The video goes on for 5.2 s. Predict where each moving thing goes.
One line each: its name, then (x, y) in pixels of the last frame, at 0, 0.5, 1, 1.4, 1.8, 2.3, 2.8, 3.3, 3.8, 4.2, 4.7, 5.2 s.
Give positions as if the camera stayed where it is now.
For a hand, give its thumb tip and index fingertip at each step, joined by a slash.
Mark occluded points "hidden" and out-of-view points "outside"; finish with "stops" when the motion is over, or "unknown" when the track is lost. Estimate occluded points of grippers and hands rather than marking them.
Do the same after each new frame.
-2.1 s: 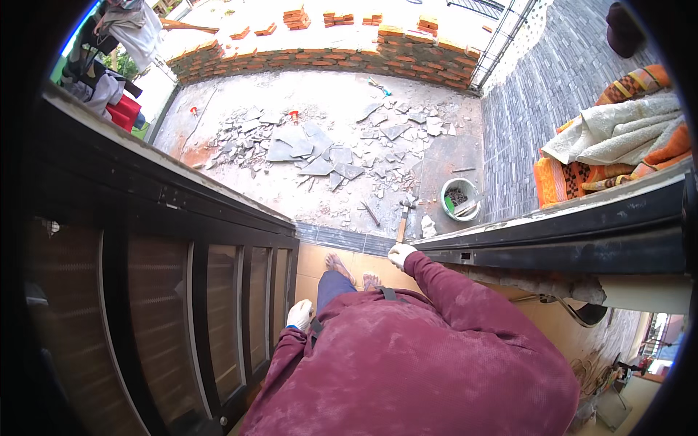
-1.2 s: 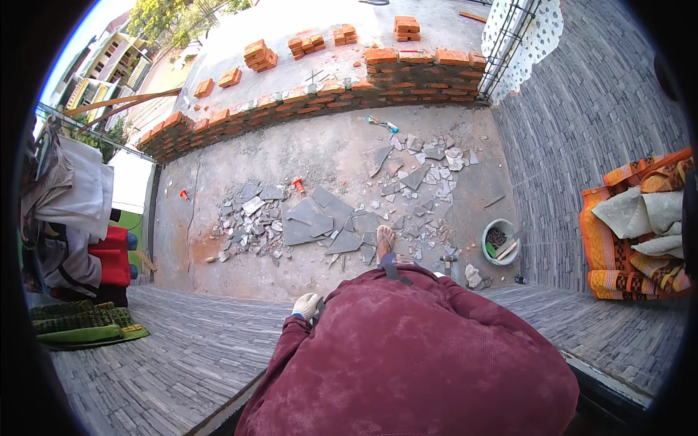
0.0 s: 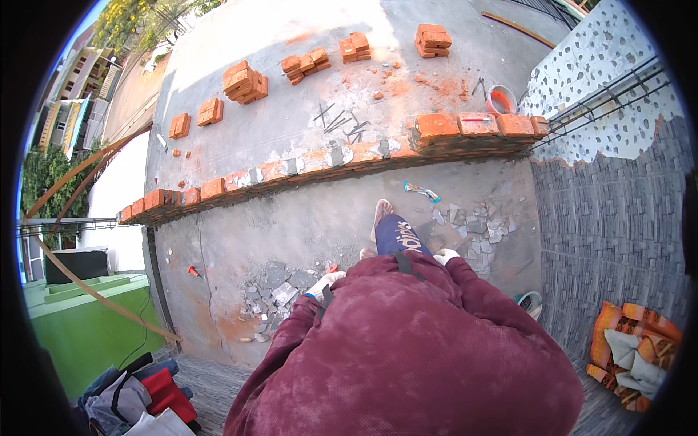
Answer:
left hand: (351, 289)/(356, 279) (272, 157)/(276, 161) (260, 53)/(260, 64) (358, 32)/(355, 39) (338, 41)/(335, 48) (364, 42)/(371, 45) (371, 48)/(377, 54) (441, 59)/(441, 65) (488, 36)/(486, 41) (480, 33)/(478, 37) (472, 19)/(466, 23) (469, 31)/(463, 30)
right hand: (431, 257)/(434, 256) (409, 189)/(410, 189) (413, 184)/(410, 186) (439, 200)/(434, 203) (474, 82)/(480, 88) (507, 216)/(505, 222) (431, 54)/(434, 54) (460, 83)/(459, 86) (488, 60)/(484, 63) (485, 49)/(482, 51) (467, 34)/(462, 34) (480, 65)/(479, 68)

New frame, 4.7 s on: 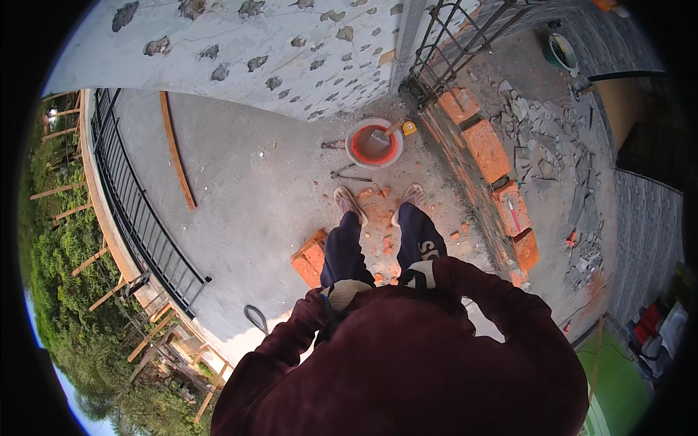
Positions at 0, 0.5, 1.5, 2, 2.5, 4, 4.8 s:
red and white marker pen: (513, 214) (513, 214) (430, 161) (407, 126) (415, 111) (418, 82) (439, 34)
yellow tape measure: (409, 129) (409, 129) (409, 129) (409, 129) (408, 115) (400, 102) (402, 88)
left hand: (368, 300)/(373, 297) (365, 277)/(365, 282) (368, 134)/(372, 133) (386, 112)/(390, 110) (386, 95)/(390, 91) (409, 104)/(416, 85) (405, 70)/(411, 68)
right hand: (406, 290)/(401, 291) (390, 223)/(389, 220) (430, 162)/(430, 158) (413, 136)/(406, 126) (406, 122)/(416, 115) (405, 96)/(410, 78) (429, 35)/(438, 24)

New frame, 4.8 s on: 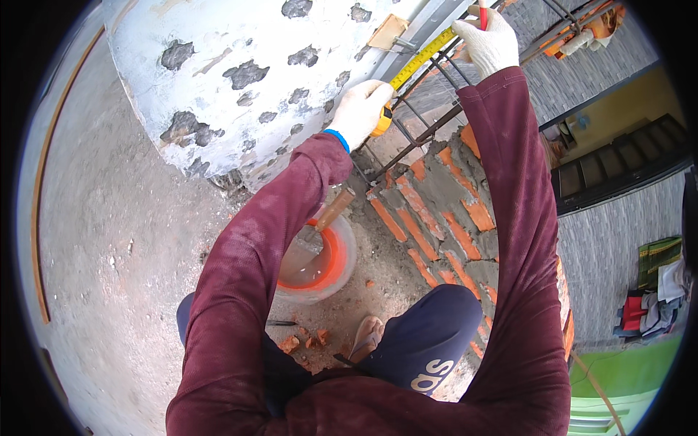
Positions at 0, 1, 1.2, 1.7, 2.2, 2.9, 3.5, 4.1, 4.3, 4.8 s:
red and white marker pen: (483, 15) (495, 15) (538, 53) (607, 116) (622, 128) (603, 115) (540, 86) (505, 61) (502, 51) (492, 35)
yellow tape measure: (381, 120) (390, 124) (392, 124) (403, 115) (408, 106) (403, 104) stops
left hand: (387, 89)/(389, 94) (385, 93)/(390, 100) (390, 94)/(396, 103) (399, 81)/(406, 91) (404, 72)/(410, 80) (402, 69)/(403, 71) (399, 67)/(402, 73) (396, 68)/(401, 75) stops
right hand: (456, 22)/(467, 12) (464, 13)/(466, 5) (547, 14)/(525, 3) (641, 125)/(608, 70) (625, 103)/(618, 85) (597, 76)/(591, 63) (529, 42)/(522, 37) (494, 37)/(495, 32) (489, 27)/(490, 22) (483, 18)/(473, 14)

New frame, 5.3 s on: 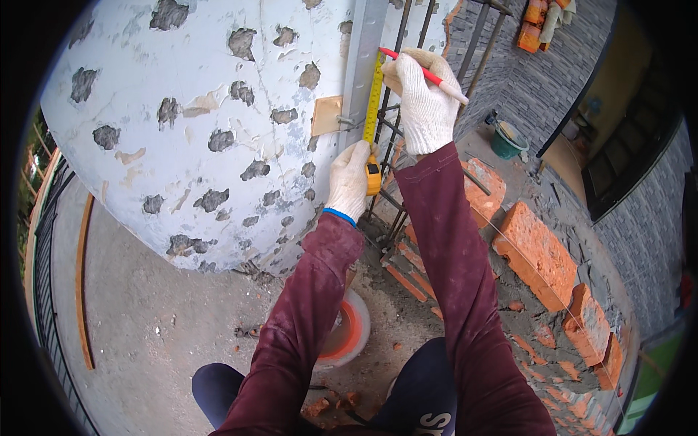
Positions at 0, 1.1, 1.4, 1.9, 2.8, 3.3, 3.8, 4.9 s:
red and white marker pen: (426, 74) (476, 98) (454, 69) (428, 69) (417, 55) (411, 50) (410, 52) outside
yellow tape measure: (372, 177) (374, 180) (399, 139) (401, 136) (390, 129) (387, 123) (392, 122) (398, 118)
left hand: (365, 142)/(376, 147) (369, 142)/(377, 145) (385, 93)/(398, 100) (383, 81)/(394, 88) (377, 66)/(379, 74) (371, 65)/(377, 70) (372, 64)/(379, 69) (377, 72)/(386, 82)
right hand: (401, 58)/(405, 55) (459, 71)/(455, 60) (424, 54)/(438, 35) (401, 58)/(412, 42) (389, 54)/(406, 32) (388, 53)/(404, 30) (389, 54)/(400, 29) outside

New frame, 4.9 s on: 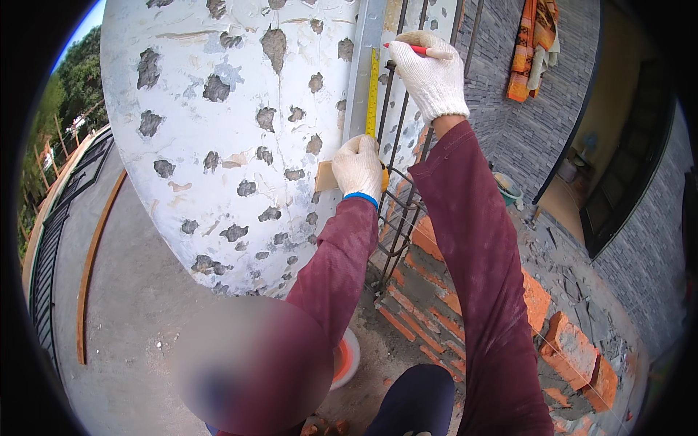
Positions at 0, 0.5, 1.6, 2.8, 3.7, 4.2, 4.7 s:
red and white marker pen: (418, 49) (416, 45) (466, 58) (413, 23) (395, 21) (391, 18) (398, 17)
yellow tape measure: (384, 178) (388, 179) (388, 181) (399, 122) (386, 113) (376, 111) (370, 121)
left hand: (367, 140)/(375, 147) (366, 140)/(374, 146) (374, 139)/(380, 144) (390, 77)/(379, 61) (375, 87)/(377, 74) (372, 85)/(372, 76) (367, 88)/(371, 84)
right hand: (397, 47)/(397, 44) (395, 43)/(393, 44) (441, 34)/(435, 30) (391, 27)/(406, 16) (378, 20)/(399, 8) (386, 19)/(396, 10) (385, 18)/(398, 8)

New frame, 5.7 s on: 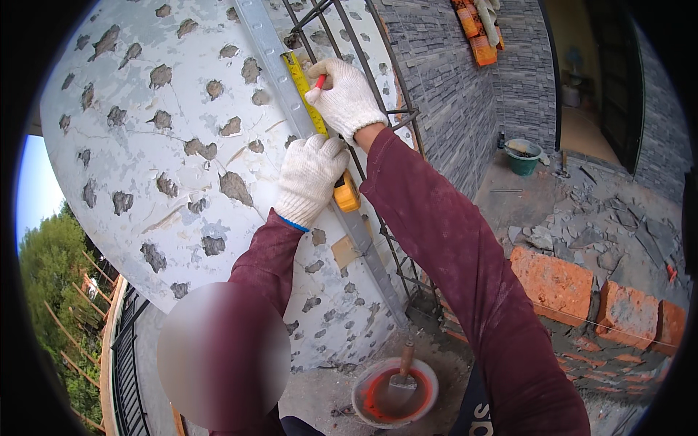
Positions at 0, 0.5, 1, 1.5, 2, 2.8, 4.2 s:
red and white marker pen: (320, 83) (335, 73) (326, 34) (323, 21) (321, 20) (454, 258) (437, 341)
yellow tape measure: (346, 193) (348, 192) (357, 190) (362, 188) (363, 188) (388, 298) (402, 349)
left hand: (338, 169)/(342, 155) (340, 165)/(343, 155) (346, 160)/(347, 157) (348, 158)/(349, 156) (349, 158)/(350, 156) (373, 258)/(374, 240) (397, 348)/(402, 347)
right hand: (306, 92)/(312, 74) (308, 65)/(310, 62) (297, 42)/(304, 40) (300, 32)/(306, 38) (292, 33)/(300, 29) (413, 244)/(388, 213) (426, 350)/(427, 346)

